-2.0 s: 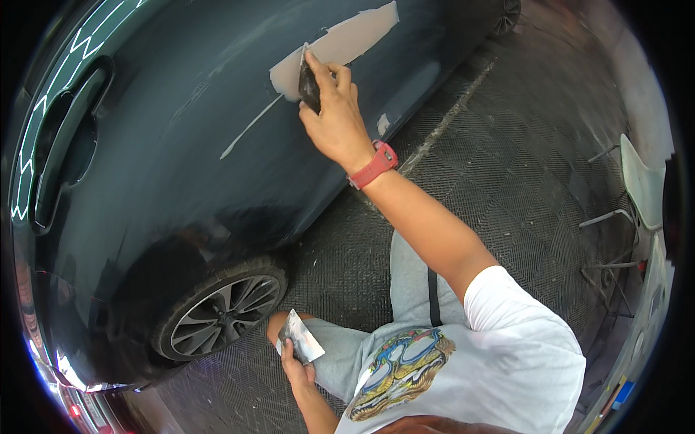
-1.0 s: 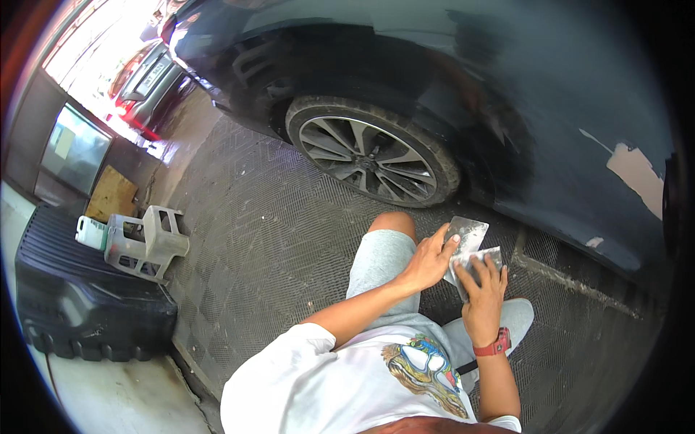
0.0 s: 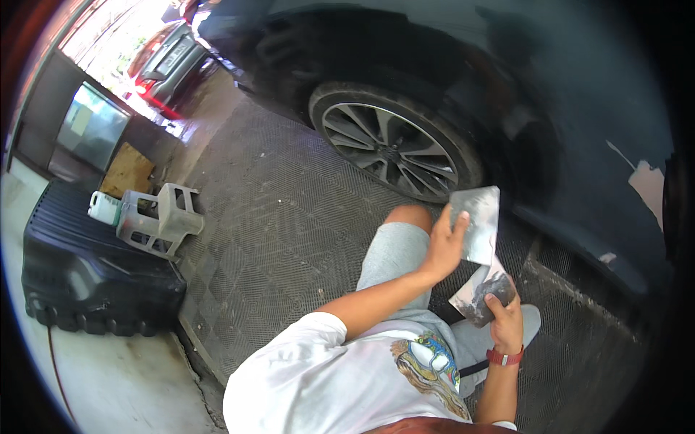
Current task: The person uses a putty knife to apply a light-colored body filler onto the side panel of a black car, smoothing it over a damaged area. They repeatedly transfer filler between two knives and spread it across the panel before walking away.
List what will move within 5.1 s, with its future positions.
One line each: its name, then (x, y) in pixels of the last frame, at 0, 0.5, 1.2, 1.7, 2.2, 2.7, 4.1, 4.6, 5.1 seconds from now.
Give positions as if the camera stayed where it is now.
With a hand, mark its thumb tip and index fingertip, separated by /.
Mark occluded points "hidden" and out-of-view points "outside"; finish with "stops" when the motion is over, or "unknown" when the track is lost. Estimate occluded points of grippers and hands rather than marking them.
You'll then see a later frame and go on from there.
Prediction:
metal putty knife: (482, 293) (527, 269) (507, 272) (595, 267) hidden hidden (633, 173) (603, 163) (506, 275)
metal putty knife: (475, 225) (481, 251) (471, 237) (422, 220) (405, 242) (400, 240) (407, 237) (418, 237) (491, 240)
left hand: (466, 214)/(465, 205) (479, 234)/(484, 230) (469, 224)/(472, 215) (419, 208)/(421, 199) (401, 230)/(406, 226) (395, 228)/(400, 224) (402, 224)/(409, 223) (414, 225)/(420, 221) (489, 227)/(493, 219)
right hand: (493, 293)/(501, 272) (521, 282)/(528, 260) (491, 285)/(496, 259) (584, 282)/(600, 261) unknown

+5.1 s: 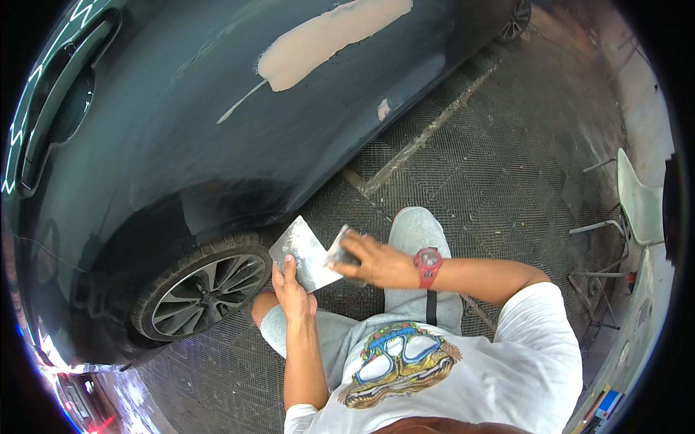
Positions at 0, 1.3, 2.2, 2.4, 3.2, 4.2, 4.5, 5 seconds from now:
metal putty knife: (343, 252) (391, 33) (402, 48) (420, 16) (291, 104) (318, 60) (297, 65) (343, 59)
metal putty knife: (304, 255) (282, 330) (286, 324) stops
left hand: (289, 256)/(288, 243) (269, 332)/(270, 325) (273, 325)/(274, 317) stops
right hand: (359, 272)/(326, 268) (387, 47)/(390, 23) (397, 62)/(405, 37) (420, 24)/outside (287, 125)/(289, 81) (335, 76)/(292, 59) (318, 80)/(274, 64) (353, 76)/(323, 55)

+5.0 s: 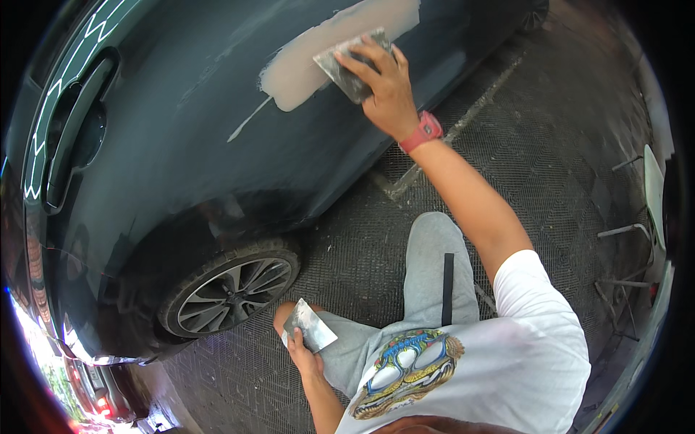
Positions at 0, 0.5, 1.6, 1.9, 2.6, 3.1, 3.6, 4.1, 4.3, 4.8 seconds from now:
metal putty knife: (354, 65) (339, 53) (371, 39) (375, 74) (395, 39) (432, 28) (336, 76) (313, 137) (430, 37) (360, 57)
right hand: (366, 81)/(332, 64) (354, 69)/(320, 53) (383, 54)/(360, 33) (390, 93)/(361, 74) (409, 54)/(388, 31) (429, 24)/(425, 10) (337, 95)/(346, 55) (323, 160)/(310, 125) (425, 52)/(432, 32) (360, 76)/(360, 41)

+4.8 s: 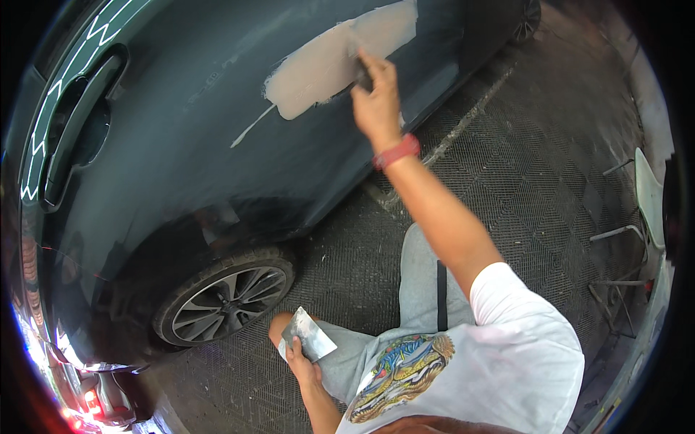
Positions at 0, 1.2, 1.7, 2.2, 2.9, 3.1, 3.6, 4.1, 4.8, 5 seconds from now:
metal putty knife: (359, 67) (342, 305) (365, 261) (391, 87) outside outside (355, 254) (367, 271) (376, 249) (371, 262)
metal putty knife: (306, 336) (307, 281) (318, 267) (306, 308) (307, 324) (309, 323) (324, 306) (324, 275) (343, 273) (294, 294)
left hand: (295, 338)/(294, 329) (297, 289)/(299, 281) (302, 271)/(303, 262) (292, 310)/(289, 300) (293, 327)/(296, 317) (294, 326)/(298, 317) (309, 306)/(311, 296) (314, 277)/(308, 269) (333, 275)/(320, 273) (280, 296)/(276, 290)
right hand: (358, 86)/(360, 52) (364, 317)/(331, 324) (369, 265)/(355, 247) (390, 104)/(389, 61) (263, 17)/outside (270, 7)/outside (353, 247)/(343, 228) (369, 293)/(345, 289) (383, 273)/(357, 266) (388, 274)/(362, 271)

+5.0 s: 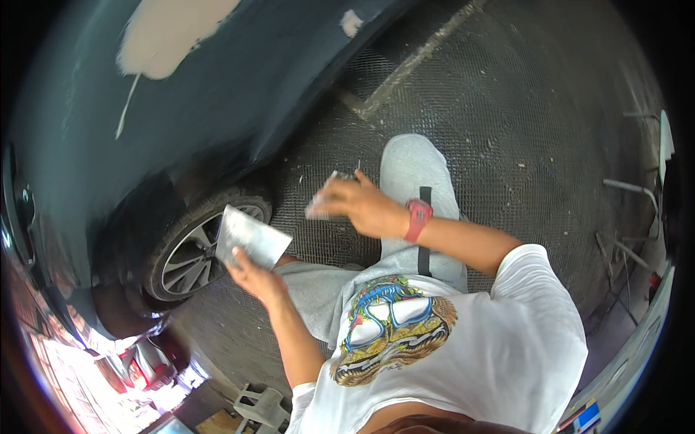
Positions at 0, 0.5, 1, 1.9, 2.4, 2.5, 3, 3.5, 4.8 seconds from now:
metal putty knife: (329, 195) (377, 29) (384, 19) (374, 30) (384, 20) (388, 9) (367, 37) (362, 13) (319, 213)
metal putty knife: (252, 240) (274, 299) (274, 324) (277, 323) (277, 323) (277, 321) (276, 320) (278, 323) (280, 213)
left hand: (235, 247)/(235, 238) (260, 304)/(264, 295) (260, 328)/(265, 319) (261, 327)/(266, 319) (263, 329)/(267, 319) (263, 327)/(267, 317) (261, 325)/(266, 316) (264, 327)/(268, 319) (266, 220)/(266, 208)
right hand: (351, 209)/(318, 208) (369, 35)/(372, 16) (377, 40)/(369, 21) (369, 54)/(357, 37) (379, 38)/(371, 16) (381, 22)/outside (358, 58)/(350, 39) (360, 27)/(353, 6) (327, 222)/(310, 199)

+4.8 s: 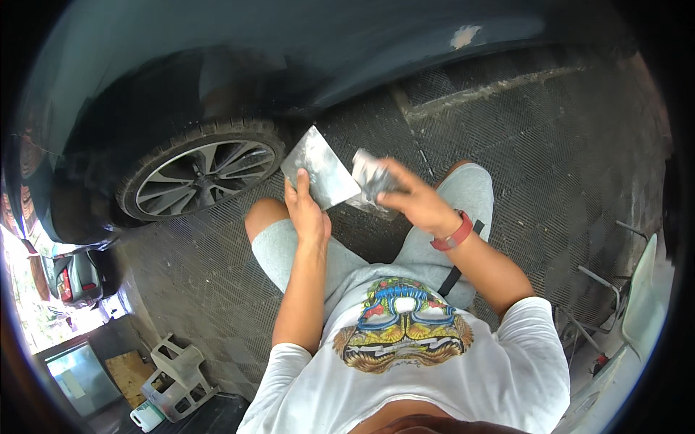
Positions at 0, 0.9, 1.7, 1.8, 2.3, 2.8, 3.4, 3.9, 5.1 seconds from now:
metal putty knife: (372, 184) (387, 189) (387, 172) (427, 130) (448, 25) (451, 29) (456, 29) (466, 32) (427, 41)
metal putty knife: (320, 168) (331, 177) (287, 174) (273, 191) (280, 243) (278, 245) (279, 246) (279, 245) (302, 247)
left hand: (304, 169)/(306, 157) (314, 178)/(310, 165) (271, 175)/(260, 162) (256, 192)/(253, 177) (266, 241)/(268, 230) (263, 244)/(266, 235) (264, 244)/(267, 234) (265, 243)/(266, 233) (287, 243)/(291, 234)
right hand: (379, 196)/(367, 167) (384, 216)/(357, 204) (401, 191)/(379, 170) (430, 141)/(421, 123) (417, 41)/(426, 18) (427, 44)/(430, 20) (430, 44)/(436, 21) (448, 35)/(461, 17) (404, 59)/(407, 36)

